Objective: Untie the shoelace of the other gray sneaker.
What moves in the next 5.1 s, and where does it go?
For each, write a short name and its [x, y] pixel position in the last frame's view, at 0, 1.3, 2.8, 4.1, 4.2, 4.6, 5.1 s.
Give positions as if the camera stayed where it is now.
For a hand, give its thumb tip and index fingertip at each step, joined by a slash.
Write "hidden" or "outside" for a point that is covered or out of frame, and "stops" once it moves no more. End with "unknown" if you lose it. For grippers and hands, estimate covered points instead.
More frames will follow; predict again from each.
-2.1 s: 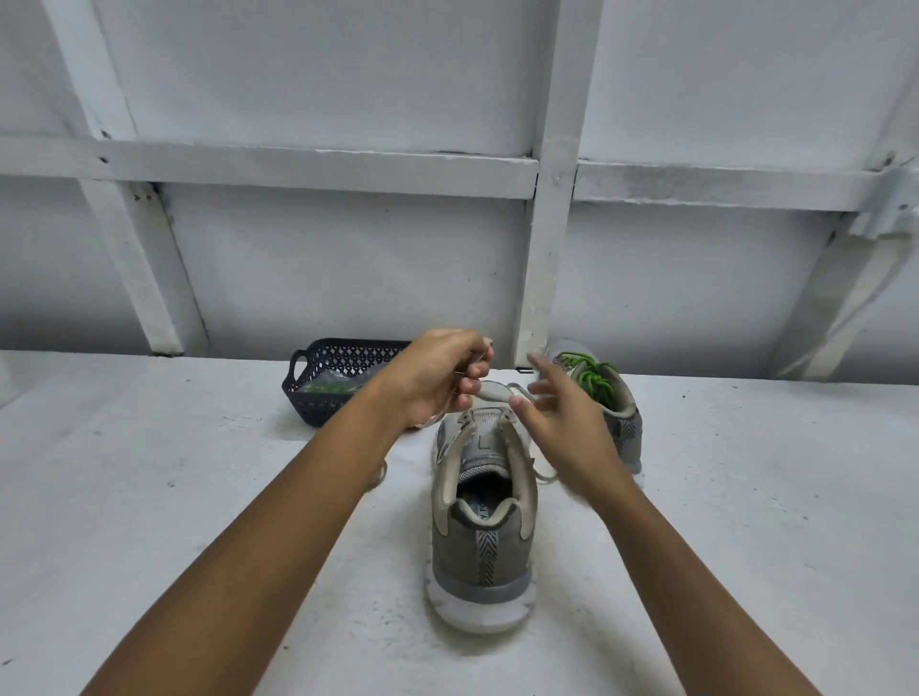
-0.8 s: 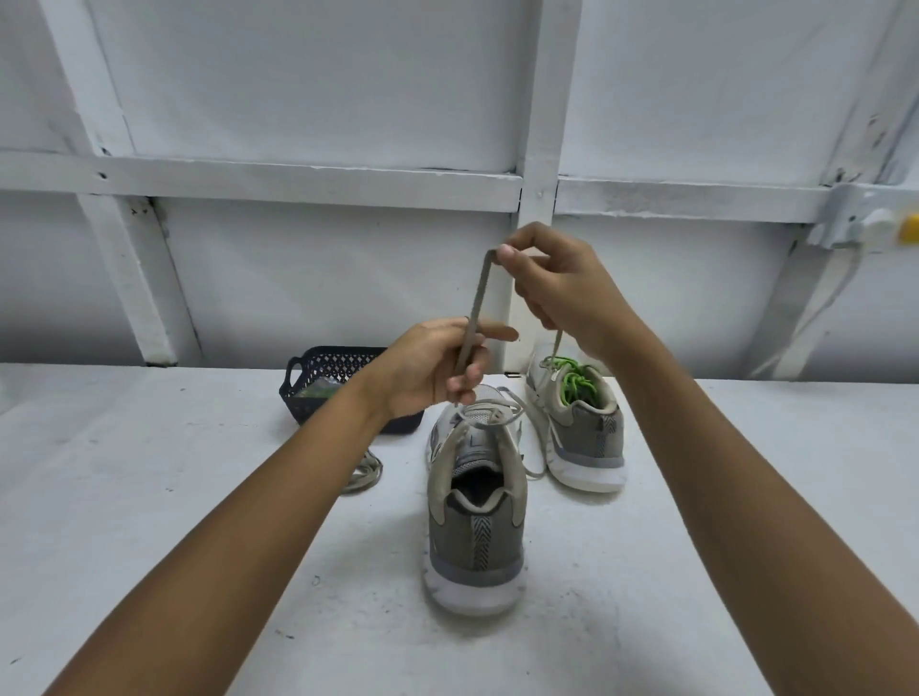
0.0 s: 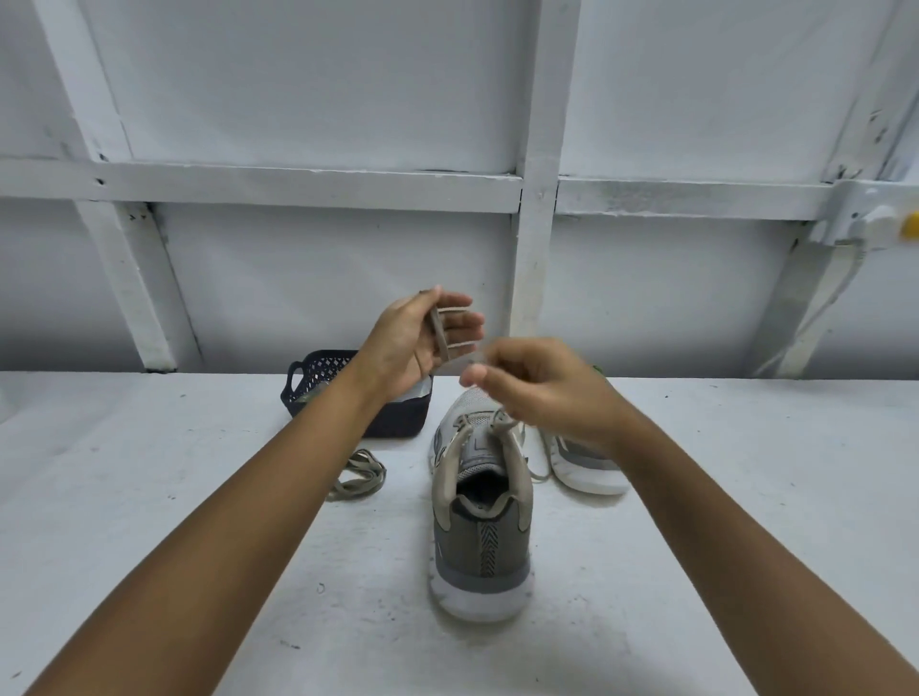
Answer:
gray shoelace: [441, 337] [488, 355] [449, 339] [476, 389] [476, 390] [463, 376] [465, 390]
left hand: [442, 289]/[473, 304] [487, 308]/[534, 381] [443, 287]/[485, 300] [467, 310]/[517, 399] [505, 337]/[517, 403] [498, 349]/[498, 375] [487, 360]/[488, 383]
right hand: [463, 371]/[467, 392] [490, 291]/[491, 310] [455, 404]/[472, 428] [474, 319]/[473, 328] [477, 315]/[478, 322] [489, 362]/[468, 376] [475, 371]/[463, 384]

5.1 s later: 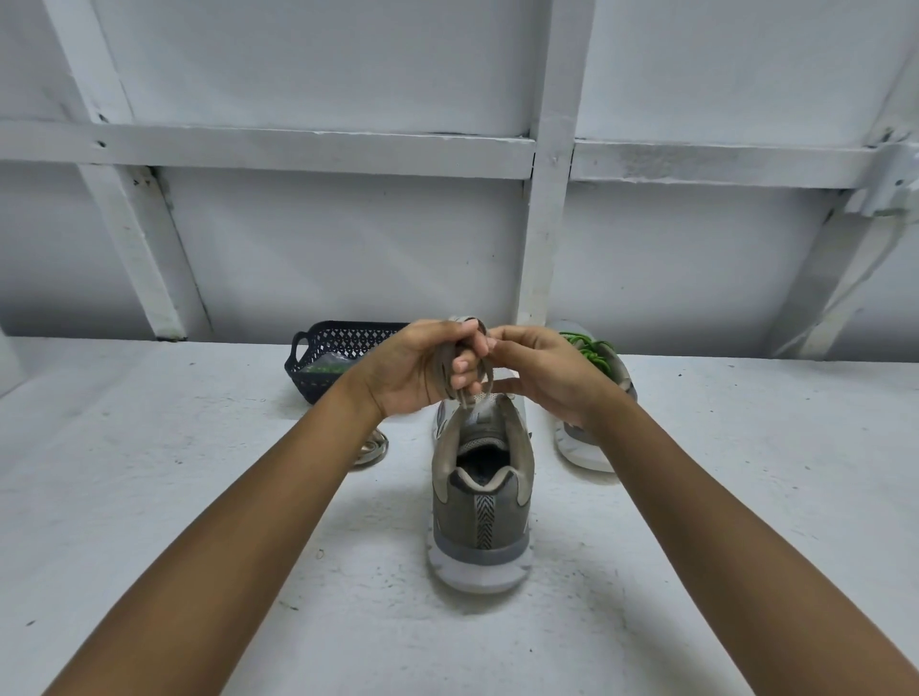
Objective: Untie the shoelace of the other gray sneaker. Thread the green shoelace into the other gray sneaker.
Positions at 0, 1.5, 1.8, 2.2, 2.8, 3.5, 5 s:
gray shoelace: [465, 362] [356, 446] [358, 439] stops
clear plastic zip bag: [336, 363] [336, 363] [395, 346] [396, 343] [410, 315] [464, 319] [474, 310]
green shoelace: [329, 367] [329, 367] [329, 367] [329, 367] [401, 350] [426, 354] [459, 309]
left hand: [487, 330]/[489, 354] [361, 404]/[354, 419] [407, 329]/[407, 339] [411, 332]/[416, 343] [431, 303]/[429, 305] [466, 303]/[468, 309] [405, 244]/[420, 259]
right hand: [477, 343]/[464, 357] [391, 403]/[399, 405] [431, 335]/[446, 347] [430, 365]/[438, 374] [431, 324]/[437, 335] [517, 335]/[479, 326] [516, 342]/[504, 337]

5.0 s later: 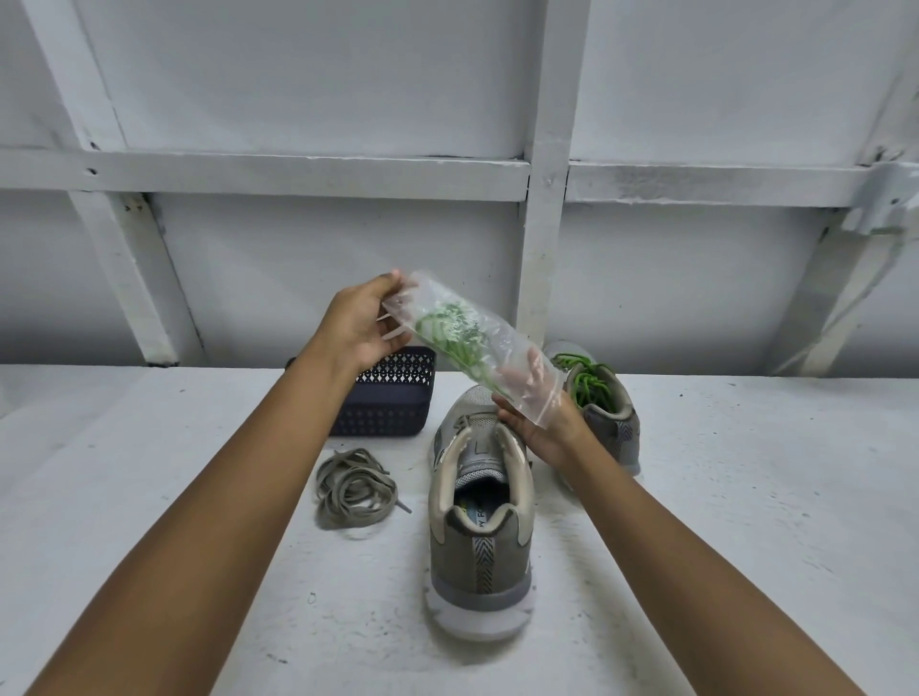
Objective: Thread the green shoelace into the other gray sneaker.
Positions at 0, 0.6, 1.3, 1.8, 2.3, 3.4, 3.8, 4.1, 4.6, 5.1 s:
gray shoelace: [358, 487] [358, 487] [358, 487] [358, 487] [331, 486] [428, 361] [449, 365] [433, 368] [450, 347] [446, 358]
clear plastic zip bag: [471, 344] [457, 353] [374, 363] [322, 362] [307, 363] [320, 359] [358, 362] [377, 367] [418, 351] [438, 363]
green shoelace: [455, 337] [465, 354] [499, 372] [511, 420] stops
left hand: [400, 270]/[415, 285] [448, 337]/[475, 339] [345, 357]/[353, 347] [286, 363]/[301, 349] [272, 364]/[288, 350] [281, 363]/[299, 348] [327, 358]/[341, 347] [357, 366]/[361, 350] [350, 367]/[387, 369] [350, 386]/[382, 373]
right hand: [515, 368]/[502, 363] [459, 349]/[464, 382] [514, 373]/[513, 377] [488, 378]/[497, 363] [353, 530]/[395, 497] [461, 380]/[466, 391] [477, 376]/[485, 388] [462, 372]/[465, 381] [479, 313]/[475, 329] [458, 280]/[447, 302]

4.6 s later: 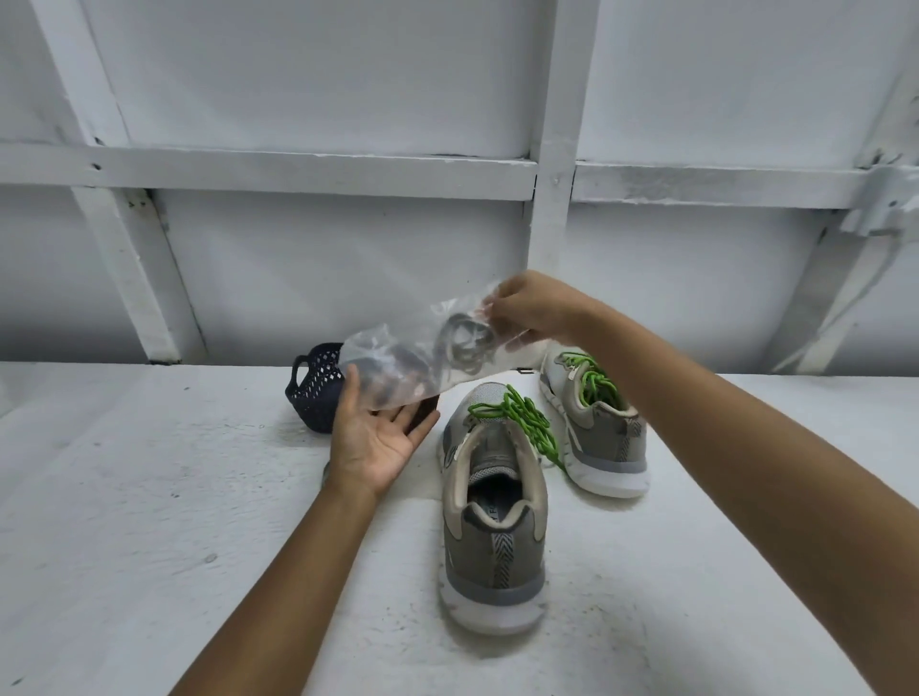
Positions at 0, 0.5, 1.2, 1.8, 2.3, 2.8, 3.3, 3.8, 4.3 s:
gray shoelace: [467, 344] [463, 355] [434, 381] [415, 415] [349, 409] [288, 404] [304, 399] [396, 418] [429, 430]
gray shoelace: [350, 494] [350, 494] [350, 494] [350, 494] [350, 494] [327, 471] [364, 403] [496, 287] [505, 359]
clear plastic zip bag: [428, 349] [448, 360] [434, 372] [435, 369] [388, 357] [318, 355] [335, 355] [431, 371] [446, 381]
left hand: [361, 364]/[397, 366] [359, 383]/[391, 371] [386, 380]/[422, 382] [372, 383]/[423, 387] [350, 382]/[364, 376] [278, 378]/[292, 376] [297, 379]/[312, 370] [390, 399]/[402, 395] [412, 399]/[415, 389]
right hand: [490, 311]/[485, 327] [470, 279]/[460, 300] [445, 278]/[436, 301] [433, 270]/[422, 293] [473, 310]/[468, 337] [340, 500]/[369, 471] [398, 416]/[405, 421] [501, 309]/[504, 310] [478, 311]/[476, 333]

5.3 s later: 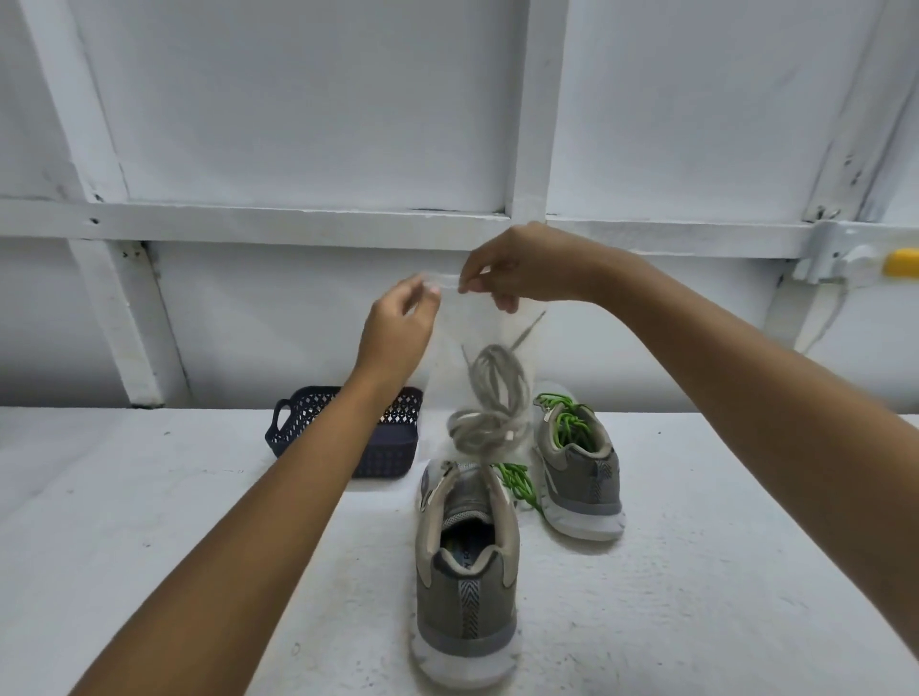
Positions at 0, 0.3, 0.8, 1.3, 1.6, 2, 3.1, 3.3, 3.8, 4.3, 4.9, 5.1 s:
gray shoelace: [481, 432] [482, 442] [471, 440] [472, 441] [469, 442] [471, 444] [330, 394] [337, 424] hidden hidden hidden hidden
gray shoelace: [498, 377] [482, 412] [472, 414] [476, 413] [470, 414] [474, 419] [333, 378] [338, 402] hidden hidden hidden hidden
clear plastic zip bag: [481, 366] [479, 375] [477, 377] [485, 376] [480, 382] [481, 388] [347, 371] [350, 387] [362, 419] stops
green shoelace: [517, 482] [517, 482] [517, 482] [517, 482] [517, 482] [517, 482] [517, 482] [517, 482] [517, 482] [495, 446] [493, 400] [499, 403]
left hand: [434, 283]/[437, 276] [430, 302]/[436, 305] [431, 303]/[436, 314] [459, 320]/[460, 320] [473, 326]/[473, 322] [473, 327]/[473, 322] [322, 390]/[335, 376] [327, 413]/[340, 404] [346, 415]/[345, 402] [468, 454]/[478, 446] [397, 370]/[403, 371] [378, 363]/[383, 363]
right hand: [469, 282]/[461, 291] [502, 282]/[504, 280] [520, 311]/[521, 318] [498, 315]/[500, 318] [495, 323]/[495, 324] [481, 323]/[487, 329] [423, 378]/[408, 360] [414, 408]/[403, 408] [400, 398]/[406, 407] [522, 475]/[525, 459] [511, 384]/[511, 394] [521, 367]/[522, 382]

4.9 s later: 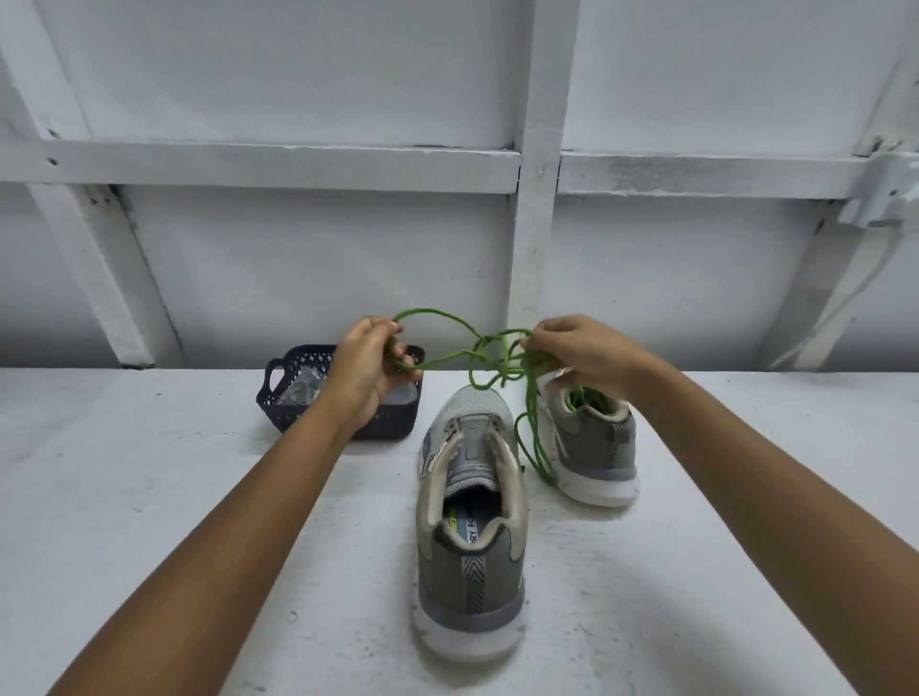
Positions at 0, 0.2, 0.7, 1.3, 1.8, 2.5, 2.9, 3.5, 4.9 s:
green shoelace: [503, 362] [510, 361] [508, 368] [504, 328] [494, 341] [482, 377] [486, 376] [477, 428] [457, 354]
left hand: [394, 327]/[401, 328] [372, 320]/[378, 320] [370, 316]/[381, 311] [405, 364]/[410, 369] [445, 347]/[457, 331] [441, 304]/[439, 311] [436, 343]/[429, 354] [406, 398]/[419, 381] [392, 295]/[400, 288]
right hand: [520, 342]/[520, 353] [532, 323]/[532, 340] [524, 293]/[522, 309] [520, 218]/[515, 240] [511, 226]/[500, 246] [533, 264]/[526, 287] [535, 262]/[528, 279] [524, 384]/[492, 378] [454, 368]/[454, 374]

